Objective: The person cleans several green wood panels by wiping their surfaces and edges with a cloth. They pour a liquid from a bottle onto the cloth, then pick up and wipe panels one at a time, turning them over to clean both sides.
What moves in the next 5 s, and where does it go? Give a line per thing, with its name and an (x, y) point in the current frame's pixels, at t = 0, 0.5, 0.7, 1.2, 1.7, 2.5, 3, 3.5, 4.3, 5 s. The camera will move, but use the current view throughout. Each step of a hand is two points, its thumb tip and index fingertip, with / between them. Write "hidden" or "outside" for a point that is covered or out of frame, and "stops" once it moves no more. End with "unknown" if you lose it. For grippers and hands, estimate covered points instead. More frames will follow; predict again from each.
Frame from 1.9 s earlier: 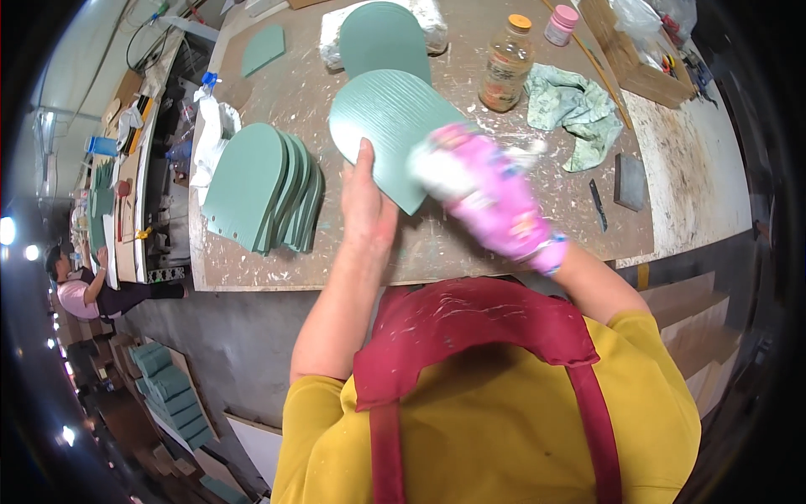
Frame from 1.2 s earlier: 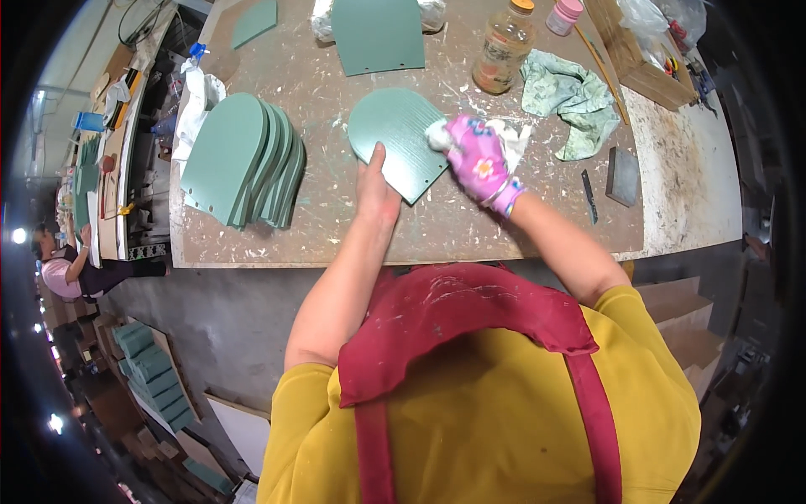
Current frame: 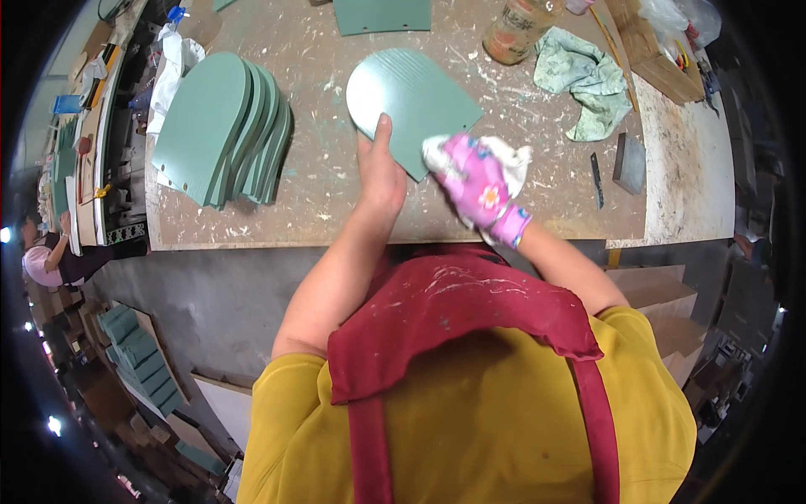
green arched wood panel: (411, 110) (410, 105) (413, 105) (410, 104) (412, 104) (413, 112) (420, 123) (425, 119) (473, 142) (191, 111)
stained white wiping cloth: (469, 159) (484, 149) (462, 172) (472, 159) (474, 158) (504, 149) (496, 142) (497, 112) (529, 203) (517, 149)
left hand: (384, 111)/(379, 100) (383, 114)/(379, 100) (385, 115)/(381, 101) (386, 114)/(381, 99) (386, 114)/(382, 102) (389, 116)/(391, 111) (392, 124)/(397, 117) (396, 125)/(398, 114) (434, 88)/(431, 78) (158, 89)/(162, 83)
right hand: (435, 182)/(430, 162) (451, 145)/(456, 131) (425, 196)/(421, 180) (430, 168)/(438, 159) (430, 165)/(445, 158) (474, 123)/(482, 114) (467, 122)/(471, 105) (492, 102)/(497, 76) (530, 126)/(507, 114) (535, 112)/(522, 84)

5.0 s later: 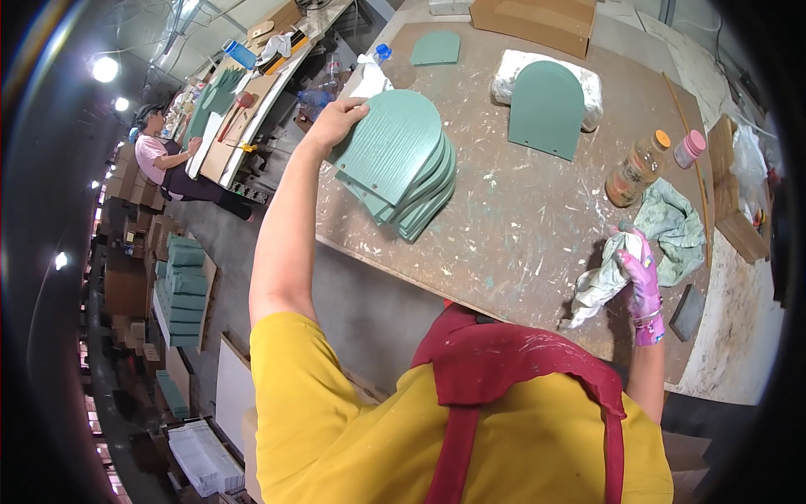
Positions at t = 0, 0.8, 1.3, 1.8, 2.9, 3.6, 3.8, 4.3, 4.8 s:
green arched wood panel: (545, 111) (545, 111) (545, 111) (545, 111) (545, 111) (545, 111) (545, 111) (543, 112) (539, 175)
stained white wiping cloth: (603, 277) (608, 255) (612, 243) (713, 199) (637, 236) (666, 201) (649, 211) (622, 248) (637, 265)
clear bottle with orange cap: (636, 171) (636, 171) (636, 171) (636, 171) (608, 176) (623, 149) (625, 144) (630, 149) (630, 149)
left hand: (368, 109)/(369, 105) (578, 233)/(579, 214) (601, 216)/(610, 216) (605, 204)/(600, 173) (601, 173)/(624, 168) (622, 173)/(622, 134) (633, 166)/(618, 123) (515, 123)/(492, 109) (517, 183)/(510, 182)
right hand: (624, 252)/(623, 227) (634, 245)/(629, 236) (648, 238)/(639, 221) (705, 211)/(712, 189) (663, 239)/(652, 222) (692, 215)/(675, 195) (677, 217)/(663, 200) (651, 250)/(634, 234) (666, 269)/(650, 250)

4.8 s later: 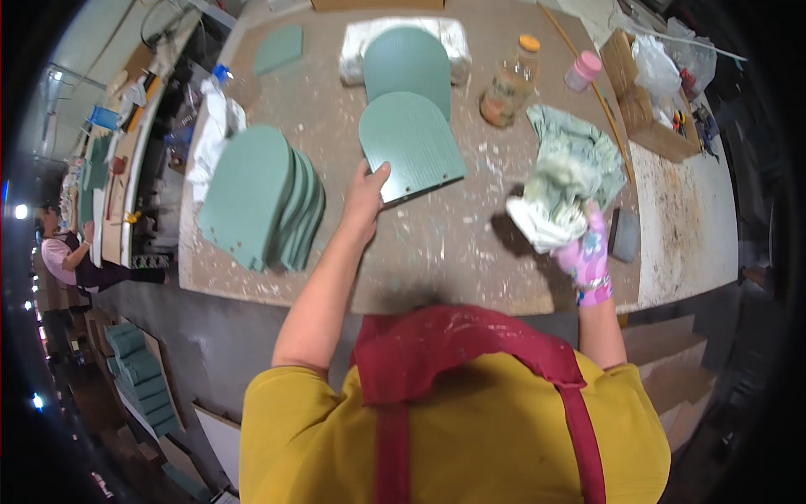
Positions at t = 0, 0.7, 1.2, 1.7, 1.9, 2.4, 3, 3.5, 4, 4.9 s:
green arched wood panel: (411, 147) (431, 215) (431, 216) (432, 213) (426, 214) (440, 217) stops
stained white wiping cloth: (550, 208) (443, 237) (459, 252) (422, 261) (478, 242) (395, 258) (404, 266) (389, 211) (425, 156) (454, 250)
left hand: (388, 167)/(381, 166) (409, 235)/(419, 225) (413, 237)/(421, 226) (413, 235)/(419, 226) (413, 237)/(418, 224) (479, 296)/(486, 264) (482, 301)/(488, 265) (481, 304)/(488, 263) (484, 271)/(490, 235) (415, 170)/(419, 155)
right hand: (585, 203)/(560, 187) (469, 251)/(459, 231) (461, 271)/(453, 251) (444, 278)/(436, 260) (487, 256)/(486, 240) (417, 250)/(409, 241) (421, 254)/(407, 247) (411, 220)/(404, 213) (436, 170)/(438, 157) (470, 249)/(470, 236)

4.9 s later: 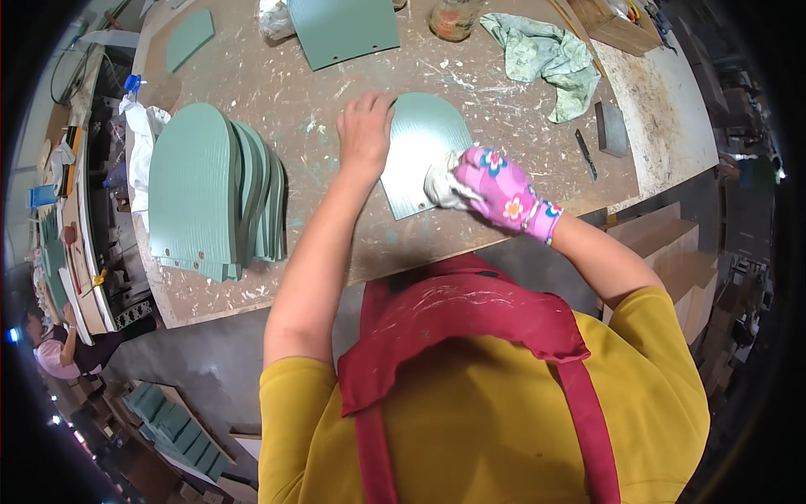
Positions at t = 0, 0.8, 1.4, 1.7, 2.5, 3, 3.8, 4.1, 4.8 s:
green arched wood panel: (427, 154) (427, 150) (433, 152) (433, 150) (466, 155) (440, 182) (440, 179) stops
stained white wiping cloth: (447, 181) (483, 157) (407, 82) (382, 130) (531, 154) (414, 141) (434, 85) (428, 85) (459, 221)
left hand: (379, 105)/(380, 89) (412, 190)/(379, 157) (419, 192)/(402, 170) (420, 187)/(404, 165) (412, 165)/(392, 138) (414, 201)/(412, 188) (414, 201)/(412, 185) (411, 200)/(411, 186) (388, 194)/(404, 186)
right hand: (465, 176)/(460, 162) (486, 150)/(491, 138) (414, 90)/(419, 77) (400, 132)/(397, 114) (515, 123)/(489, 108) (424, 155)/(422, 137) (442, 93)/(438, 83) (436, 97)/(435, 87) (478, 231)/(465, 224)

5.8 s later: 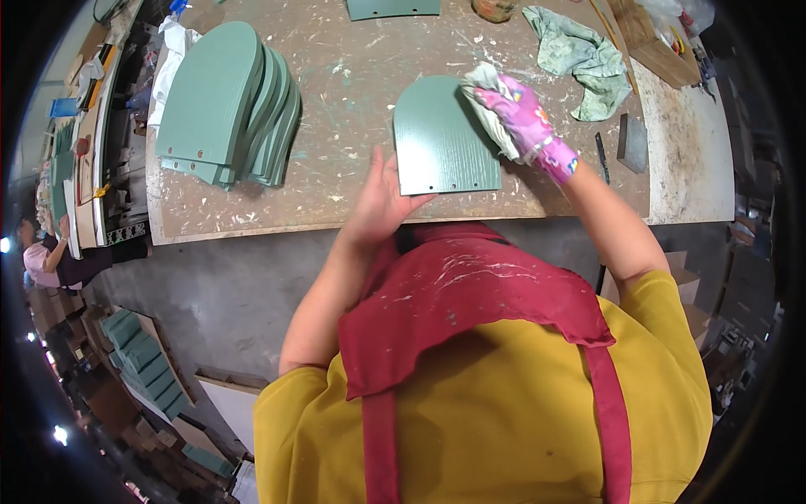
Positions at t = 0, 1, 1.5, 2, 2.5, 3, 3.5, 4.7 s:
green arched wood panel: (445, 137) (447, 127) (454, 126) (453, 126) (445, 129) (447, 131) (455, 138) (468, 137)
stained white wiping cloth: (490, 107) (384, 156) (371, 143) (378, 121) (479, 152) (387, 159) (485, 121) (444, 207)
left hand: (377, 147)/(419, 144) (500, 193)/(494, 153) (495, 185)/(489, 150) (496, 189)/(495, 152) (404, 90)/(401, 67) (441, 103)/(453, 78) (469, 97)/(476, 73) (467, 98)/(470, 74)
right hand: (473, 87)/(463, 88) (405, 161)/(395, 154) (396, 148)/(382, 140) (402, 131)/(385, 119) (487, 165)/(487, 145) (407, 176)/(397, 155) (501, 141)/(494, 122) (456, 226)/(456, 204)

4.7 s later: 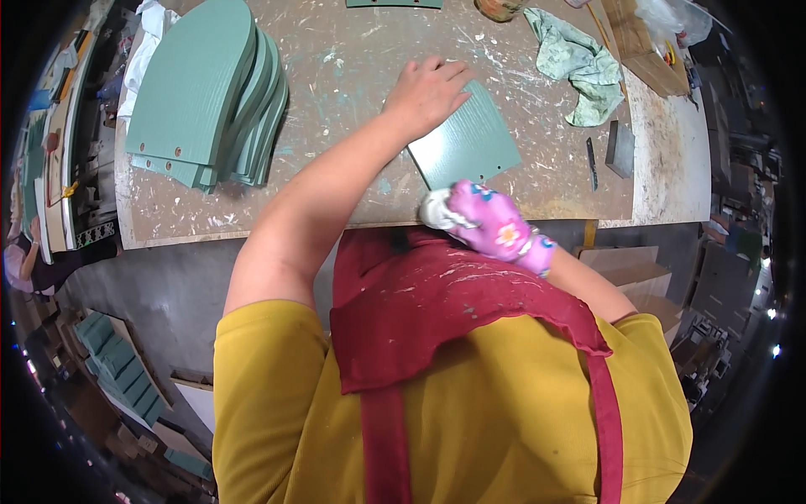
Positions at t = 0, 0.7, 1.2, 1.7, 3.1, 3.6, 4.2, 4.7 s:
green arched wood panel: (458, 135) (460, 139) (452, 138) (442, 137) (181, 88) stops
green arched wood panel: (394, 3) (394, 3) (394, 3) (394, 3) (394, 3) (394, 3) outside (411, 117)
stained white wiping cloth: (440, 209) (457, 185) (461, 189) (554, 162) (510, 146) (507, 151) (512, 149) (560, 129)
left hand: (465, 97)/(470, 72) (465, 96)/(471, 71) (464, 95)/(474, 73) (475, 134)/(474, 82) (117, 133)/(87, 144) (126, 103)/(52, 133) outside (381, 122)/(379, 112)
right hand: (451, 229)/(451, 207) (471, 208)/(474, 194) (476, 210)/(476, 186) (552, 152)/(553, 140) (505, 127)/(499, 109) (505, 132)/(497, 118) (512, 133)/(506, 119) (565, 103)/(564, 91)

